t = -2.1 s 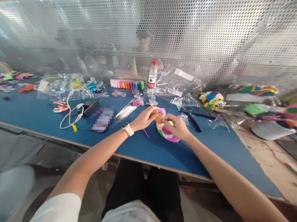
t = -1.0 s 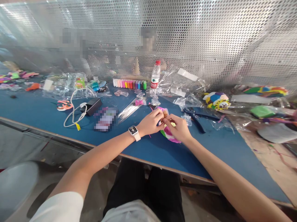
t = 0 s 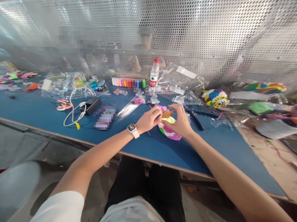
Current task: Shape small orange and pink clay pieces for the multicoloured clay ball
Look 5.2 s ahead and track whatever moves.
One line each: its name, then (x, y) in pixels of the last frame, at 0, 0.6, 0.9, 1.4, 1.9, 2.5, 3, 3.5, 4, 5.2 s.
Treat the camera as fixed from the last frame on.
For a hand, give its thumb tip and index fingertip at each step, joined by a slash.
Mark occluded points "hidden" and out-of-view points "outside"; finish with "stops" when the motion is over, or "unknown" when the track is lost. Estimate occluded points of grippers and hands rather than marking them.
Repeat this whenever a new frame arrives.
orange-brown clay piece: (167, 114) (167, 122) (163, 125) (164, 125) (164, 125) (164, 124) (170, 116) (168, 118) (168, 118) (161, 104)
left hand: (162, 116)/(162, 118) (166, 120)/(162, 123) (143, 120)/(140, 117) (113, 122)/(108, 113) (112, 121)/(108, 114) (120, 122)/(115, 112) (154, 117)/(156, 116) (103, 118)/(100, 109) unknown
right hand: (161, 119)/(166, 110) (162, 123)/(162, 121) (160, 126)/(159, 124) (159, 126)/(159, 123) (159, 126)/(159, 124) (159, 124)/(159, 121) (165, 118)/(166, 108) (163, 120)/(163, 110) (162, 120)/(163, 110) (164, 107)/(163, 105)

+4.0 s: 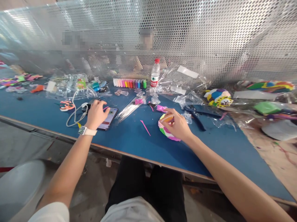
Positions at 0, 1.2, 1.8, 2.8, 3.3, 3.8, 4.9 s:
orange-brown clay piece: (168, 118) (161, 104) (162, 109) (164, 109) (164, 110) (163, 112) (160, 116)
right hand: (162, 120)/(163, 111) (164, 107)/(163, 106) (161, 109)/(161, 110) (164, 112)/(159, 105) (163, 109)/(163, 109) (161, 110)/(163, 112) (163, 116)/(165, 118)

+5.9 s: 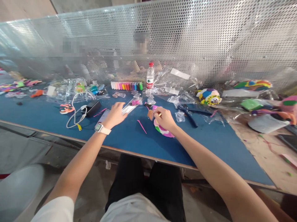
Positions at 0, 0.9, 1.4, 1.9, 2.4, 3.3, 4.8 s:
orange-brown clay piece: (151, 115) (154, 109) (151, 109) (150, 111) (151, 114) (149, 111) (150, 114)
small clear plastic clay wrapper: hidden (158, 108) (156, 108) (153, 108) (153, 109) (153, 112) (153, 115)
left hand: (128, 114)/(127, 103) (156, 114)/(156, 107) (156, 112)/(154, 110) (155, 116)/(155, 113) (154, 120)/(152, 116) (148, 111)/(147, 111) (150, 114)/(150, 114)
right hand: (156, 113)/(157, 117) (158, 111)/(161, 113) (158, 111)/(155, 108) (153, 118)/(151, 110) (150, 122)/(148, 114) (158, 112)/(159, 114) (150, 113)/(153, 114)

